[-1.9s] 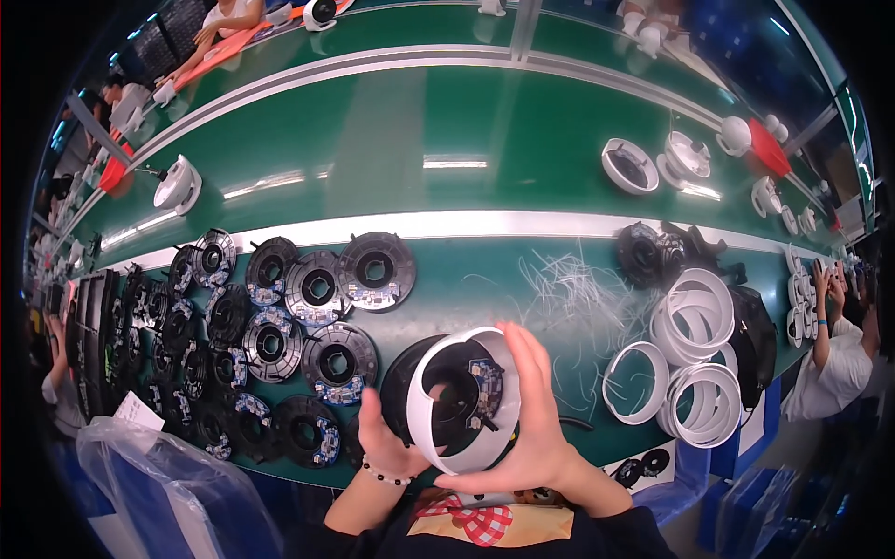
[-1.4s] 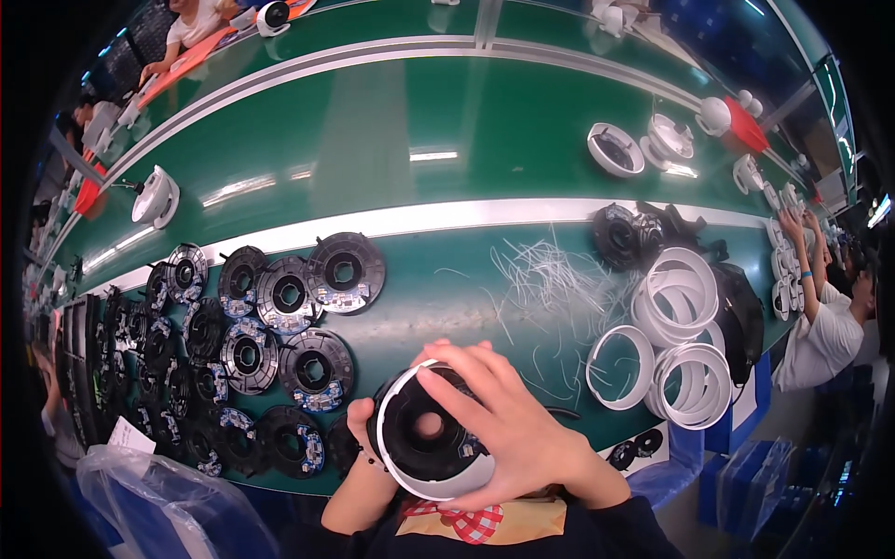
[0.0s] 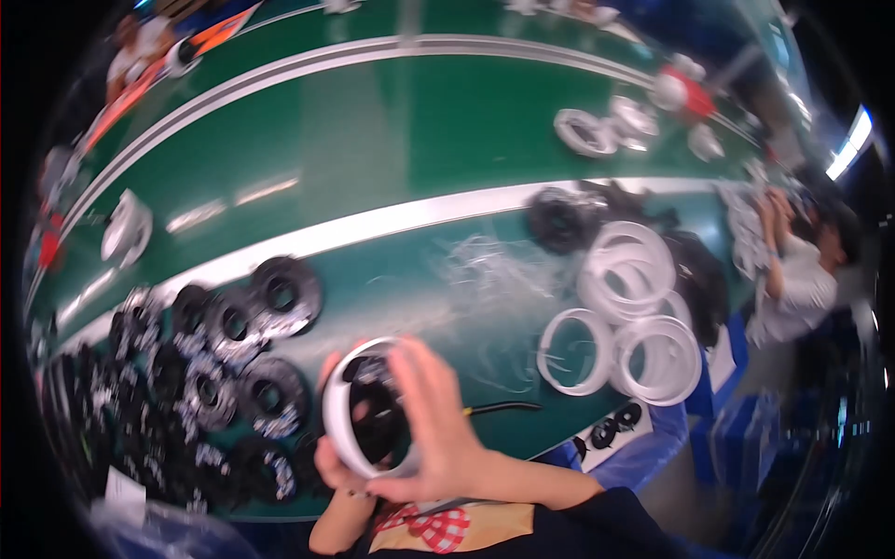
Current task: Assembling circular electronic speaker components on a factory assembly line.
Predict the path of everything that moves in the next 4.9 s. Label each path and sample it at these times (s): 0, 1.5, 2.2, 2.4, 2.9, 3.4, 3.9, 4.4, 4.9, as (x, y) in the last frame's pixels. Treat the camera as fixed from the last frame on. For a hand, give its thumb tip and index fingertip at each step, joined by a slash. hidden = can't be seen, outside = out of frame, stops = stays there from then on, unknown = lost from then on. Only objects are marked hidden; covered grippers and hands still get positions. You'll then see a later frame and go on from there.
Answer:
white plastic ring housing: (375, 409) (390, 427) (334, 175) (368, 145) (457, 130) stops
black disc with circuit board: (375, 411) (384, 421) (330, 178) (364, 146) (456, 130) stops
white plastic ring housing: (576, 351) (576, 351) (576, 351) (572, 353) (551, 339) (467, 390) (494, 381) (525, 395) (491, 386)
black disc with circuit board: (284, 295) (284, 295) (284, 295) (284, 295) (284, 295) (284, 295) (284, 295) (291, 293) (389, 349)
left hand: (318, 433)/(339, 351) (304, 444)/(336, 351) (293, 153)/(318, 152) (335, 124)/(350, 128) (442, 285)/(427, 229) (459, 351)/(463, 300) (256, 227)/(263, 221) (292, 274)/(282, 240) (395, 390)/(344, 313)
right hand: (367, 480)/(404, 349) (350, 479)/(385, 369) (520, 408)/(532, 380) (542, 400)/(543, 390) (503, 409)/(508, 393) (472, 451)/(465, 338) (483, 439)/(518, 315) (517, 459)/(553, 332) (512, 445)/(498, 315)

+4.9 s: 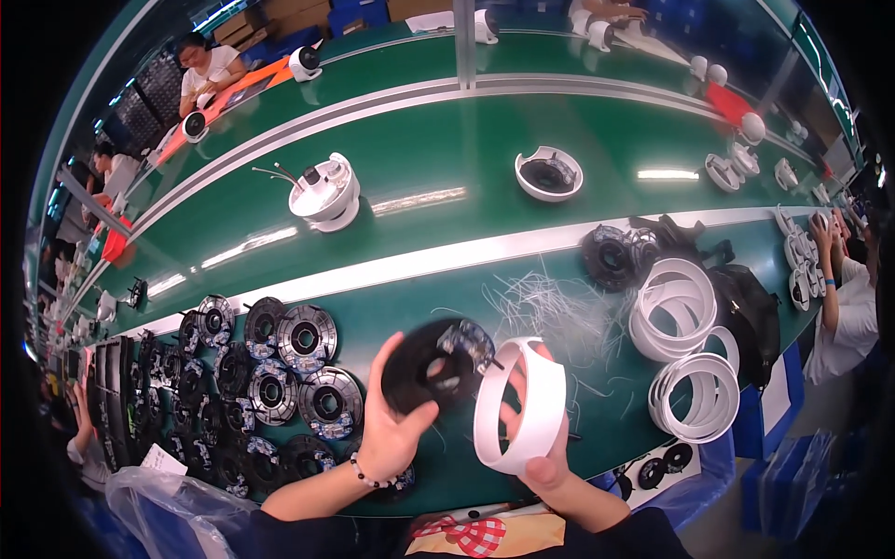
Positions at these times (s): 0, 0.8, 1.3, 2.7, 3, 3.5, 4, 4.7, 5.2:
white plastic ring housing: (520, 407) (442, 431) (458, 430) (470, 425) (462, 423) (462, 430) (467, 439) (402, 266) (494, 179)
black disc with circuit board: (438, 369) (433, 432) (446, 430) (461, 423) (460, 423) (464, 429) (468, 434) (402, 272) (493, 181)
cutting pliers with black and yellow handles: (501, 446) (501, 446) (501, 446) (501, 446) (501, 446) (501, 446) (501, 446) (501, 446) (570, 427)
left hand: (438, 405)/(402, 335) (355, 433)/(425, 375) (399, 420)/(447, 374) (408, 406)/(454, 368) (385, 400)/(458, 368) (387, 392)/(472, 382) (418, 382)/(480, 384) (360, 247)/(388, 246) (417, 160)/(416, 141)
right hand: (529, 461)/(540, 346) (434, 495)/(479, 361) (443, 499)/(497, 362) (454, 487)/(503, 360) (436, 479)/(500, 362) (434, 481)/(485, 366) (449, 495)/(476, 381) (493, 493)/(512, 418) (587, 475)/(602, 420)

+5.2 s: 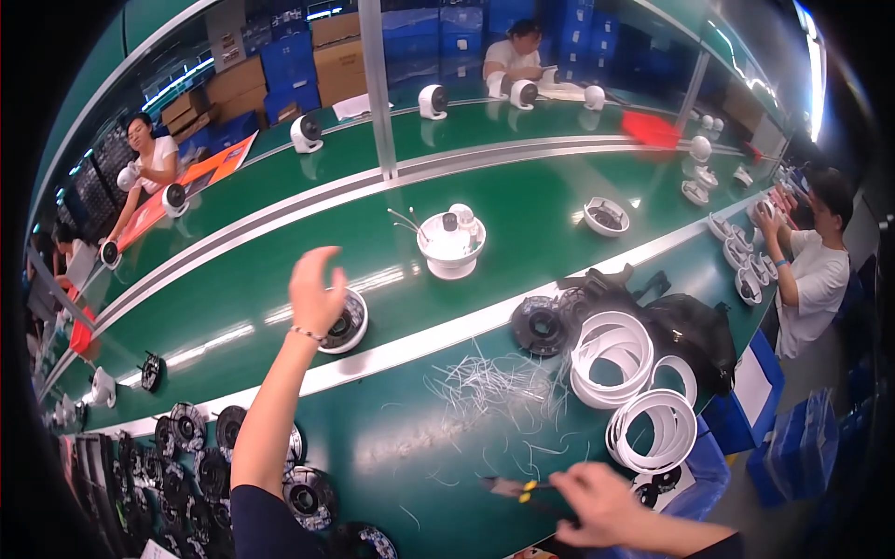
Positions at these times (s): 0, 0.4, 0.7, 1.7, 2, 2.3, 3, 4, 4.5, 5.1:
cutting pliers with black and yellow handles: (529, 491) (528, 255) (480, 239) (512, 233) (548, 229) (528, 422) (447, 466) stops
white plastic ring housing: (654, 430) (654, 430) (654, 430) (654, 430) (654, 430) (654, 430) (654, 430) (654, 430) (495, 458) (460, 463)
black disc with circuit board: (364, 545) (364, 545) (364, 545) (364, 545) (364, 545) (364, 545) (364, 545) (346, 534) (379, 463) (393, 456)
left hand: (339, 269)/(335, 251) (436, 240)/(436, 242) (442, 213)/(438, 212) (474, 204)/(470, 202) (476, 202)/(474, 202) (446, 341)/(440, 347) outside (325, 541)/(313, 529) (369, 481)/(337, 446) (388, 481)/(354, 449)
right hand: (559, 527)/(557, 478) (565, 305)/(556, 244) (500, 279)/(509, 243) (523, 260)/(528, 245) (555, 260)/(559, 248) (585, 484)/(563, 413) (475, 536)/(472, 483) (640, 483)/(641, 474) (480, 504)/(482, 494) (447, 515)/(473, 402)

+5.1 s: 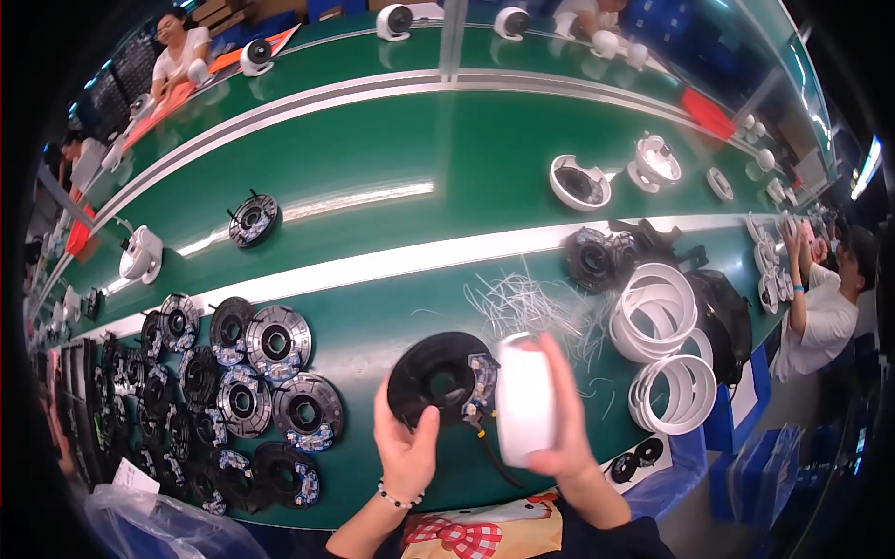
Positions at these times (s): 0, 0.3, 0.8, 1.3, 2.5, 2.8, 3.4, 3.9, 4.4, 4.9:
white plastic ring housing: (526, 400) (469, 414) (452, 415) (460, 410) (445, 383) (328, 221) (350, 215) stops
black disc with circuit board: (442, 382) (443, 414) (438, 417) (444, 413) (439, 382) (327, 224) (350, 216) stops
white plastic ring housing: (675, 394) (675, 394) (675, 394) (675, 394) (675, 394) (675, 394) (684, 397) (519, 438) (490, 428) (464, 421)
black disc with circuit board: (253, 221) (253, 221) (253, 221) (253, 221) (253, 221) (253, 221) (253, 221) (418, 186) (383, 402) (438, 421)
left hand: (434, 410)/(398, 368) (421, 470)/(453, 388) (387, 412)/(432, 367) (398, 424)/(431, 361) (399, 391)/(437, 344) (244, 223)/(258, 217) (308, 193)/(302, 172) (399, 181)/(391, 155) (358, 382)/(352, 357) (421, 417)/(407, 385)
right hand: (516, 459)/(549, 334) (449, 479)/(510, 346) (430, 480)/(487, 356) (436, 480)/(496, 350) (419, 465)/(479, 360) (626, 413)/(646, 382) (687, 439)/(690, 432) (540, 489)/(538, 483) (497, 475)/(489, 395) (454, 477)/(509, 358)

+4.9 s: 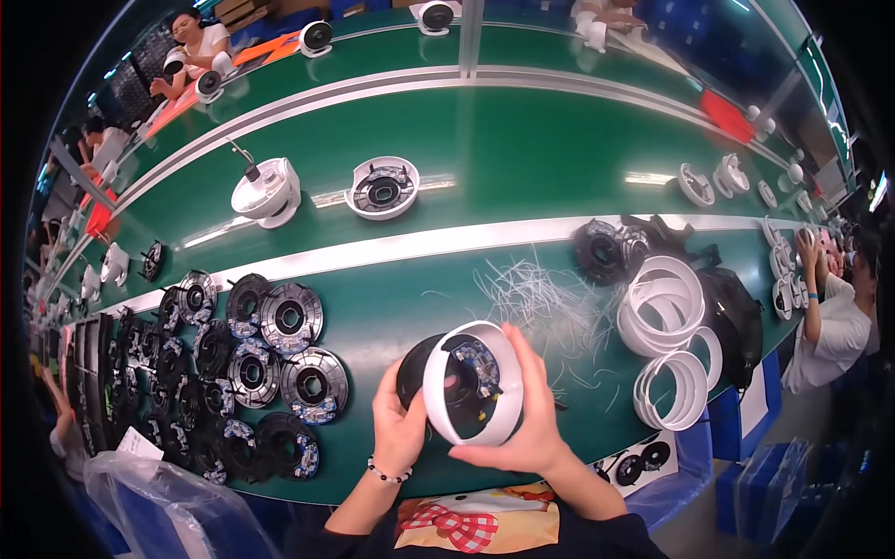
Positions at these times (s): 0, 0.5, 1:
white plastic ring housing: (473, 386) (442, 400) (432, 404)
black disc with circuit board: (447, 380) (427, 399) (426, 402)
left hand: (432, 384)/(422, 353) (366, 393)/(425, 363) (351, 396)/(430, 364)
right hand: (458, 443)/(519, 328) (431, 464)/(495, 335) (408, 460)/(483, 344)

